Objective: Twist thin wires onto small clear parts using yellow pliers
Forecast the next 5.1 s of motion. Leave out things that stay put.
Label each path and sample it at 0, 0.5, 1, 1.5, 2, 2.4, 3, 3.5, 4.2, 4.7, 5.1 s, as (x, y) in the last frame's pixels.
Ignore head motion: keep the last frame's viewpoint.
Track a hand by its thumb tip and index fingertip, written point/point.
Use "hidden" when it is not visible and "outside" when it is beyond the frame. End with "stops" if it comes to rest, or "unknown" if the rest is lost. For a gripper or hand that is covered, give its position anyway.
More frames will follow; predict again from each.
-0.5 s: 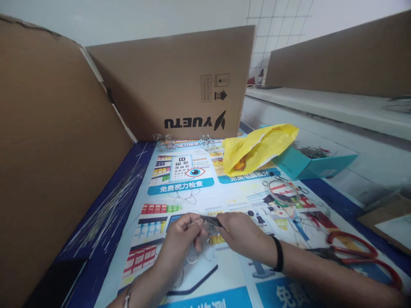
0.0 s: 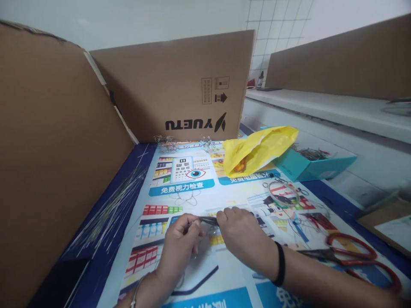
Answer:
yellow-handled pliers: (215, 222) (201, 211) (206, 217) (204, 219) (201, 216) (202, 218) (206, 219) (207, 220) (207, 212) stops
thin wire frame with small clear part: (204, 232) (189, 220) (192, 220) (191, 223) (190, 222) (191, 222) (192, 220) (193, 221) (195, 222) stops
left hand: (200, 220)/(201, 230) (186, 211)/(189, 214) (192, 210)/(194, 212) (189, 213)/(190, 218) (185, 215)/(188, 216) (187, 213)/(189, 214) (187, 213)/(190, 217) (188, 213)/(193, 217) (191, 211)/(192, 218) stops
right hand: (227, 223)/(222, 224) (213, 218)/(209, 219) (206, 219)/(209, 225) (203, 224)/(206, 228) (205, 221)/(206, 223) (203, 223)/(204, 224) (203, 222)/(206, 229) (205, 223)/(207, 229) (213, 217)/(213, 218) stops

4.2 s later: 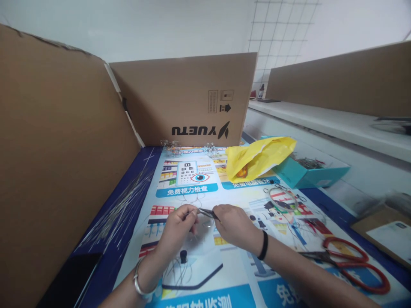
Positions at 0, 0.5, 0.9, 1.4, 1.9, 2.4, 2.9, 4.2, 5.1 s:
yellow-handled pliers: (212, 214) (210, 215) (210, 216) (209, 217) (211, 220) (220, 214) (218, 218) (220, 216) (229, 216)
thin wire frame with small clear part: (202, 222) (202, 224) (202, 223) (201, 224) (202, 227) (204, 222) (209, 231) (204, 227) (205, 231)
left hand: (198, 211)/(199, 218) (197, 213)/(198, 220) (197, 214)/(197, 220) (197, 215)/(197, 221) (197, 218)/(197, 223) (201, 212)/(200, 219) (211, 221)/(210, 225) (201, 215)/(200, 226) (199, 221)/(193, 230)
right hand: (218, 218)/(217, 220) (221, 221)/(216, 220) (219, 220)/(216, 221) (220, 223)/(216, 223) (220, 224)/(217, 225) (217, 217)/(220, 221) (213, 222)/(217, 227) (214, 220)/(216, 225) (231, 221)/(234, 223)

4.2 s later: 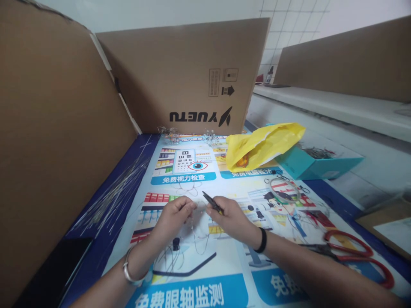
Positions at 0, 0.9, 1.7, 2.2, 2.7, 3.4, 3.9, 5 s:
yellow-handled pliers: (216, 205) (225, 206) (223, 218) (220, 202) (221, 213) (223, 213) (216, 220) (210, 213)
thin wire frame with small clear part: (198, 216) (199, 220) (194, 216) (191, 210) (186, 210) (211, 231) (200, 225) (194, 223)
left hand: (196, 204)/(194, 214) (194, 209)/(187, 218) (186, 198)/(184, 208) (181, 190)/(180, 200) (173, 186)/(175, 195) (214, 219)/(216, 233) (193, 213)/(198, 217) (194, 211)/(200, 215)
right hand: (209, 209)/(211, 214) (227, 211)/(231, 212) (237, 220)/(235, 223) (224, 207)/(225, 211) (233, 215)/(232, 218) (216, 217)/(217, 220) (212, 221)/(205, 219) (216, 207)/(212, 207)

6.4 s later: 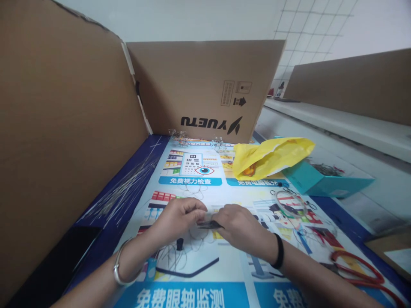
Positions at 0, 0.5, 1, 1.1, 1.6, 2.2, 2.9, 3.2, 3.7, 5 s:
yellow-handled pliers: (213, 225) (215, 220) (218, 215) (220, 211) (211, 224) (211, 225) (211, 226) (211, 224) (217, 232) (219, 210)
thin wire frame with small clear part: (202, 227) (201, 225) (199, 220) (199, 219) (199, 231) (198, 232) (199, 233) (199, 233) (204, 236) (201, 220)
left hand: (203, 214)/(206, 221) (203, 205)/(202, 211) (199, 200)/(198, 212) (197, 199)/(197, 211) (201, 203)/(205, 220) (201, 203)/(205, 218) (202, 204)/(206, 219) (202, 203)/(206, 218) (203, 227)/(201, 232) (199, 206)/(197, 213)
right hand: (218, 227)/(217, 227) (218, 222)/(217, 222) (218, 216)/(218, 218) (220, 212)/(219, 211) (220, 219)/(213, 212) (221, 221)/(212, 212) (220, 221)/(212, 212) (221, 220)/(212, 214) (219, 236)/(223, 239) (220, 213)/(221, 214)

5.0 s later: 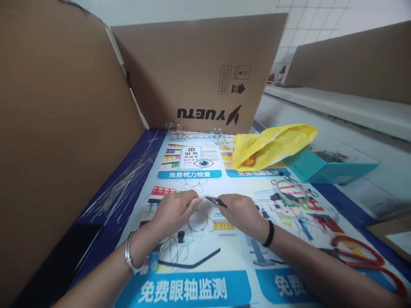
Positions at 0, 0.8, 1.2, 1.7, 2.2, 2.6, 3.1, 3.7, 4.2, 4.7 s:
yellow-handled pliers: (219, 202) (218, 202) (217, 202) (216, 202) (218, 201) (221, 199) (220, 200) (219, 201) (220, 200) (213, 211)
left hand: (199, 199)/(197, 206) (192, 198)/(191, 207) (196, 200)/(197, 208) (198, 198)/(197, 208) (197, 194)/(200, 204) (201, 199)/(198, 205) (203, 204)/(204, 208) (199, 206)/(205, 202) (198, 200)/(199, 207) (198, 197)/(199, 205)
right hand: (220, 204)/(221, 206) (222, 204)/(220, 204) (223, 203)/(219, 201) (225, 200)/(222, 201) (225, 199)/(221, 197) (223, 200)/(220, 198) (222, 202)/(219, 201) (222, 203)/(222, 205) (223, 202)/(220, 202) (220, 207)/(219, 211)

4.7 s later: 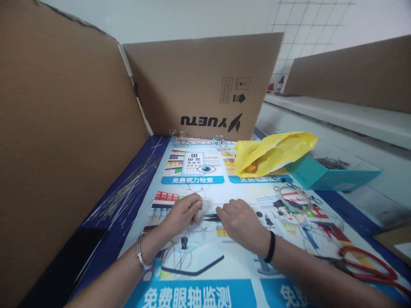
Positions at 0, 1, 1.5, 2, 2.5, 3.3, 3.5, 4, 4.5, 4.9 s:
thin wire frame with small clear part: (203, 220) (202, 223) (203, 226) (204, 227) (204, 227) (206, 230) (205, 230) (206, 228) (207, 228) (209, 226)
left hand: (202, 203)/(202, 211) (203, 205)/(202, 214) (204, 207)/(202, 216) (203, 208)/(201, 218) (204, 209)/(202, 217) (206, 211)/(203, 220) (205, 210)/(204, 218) stops

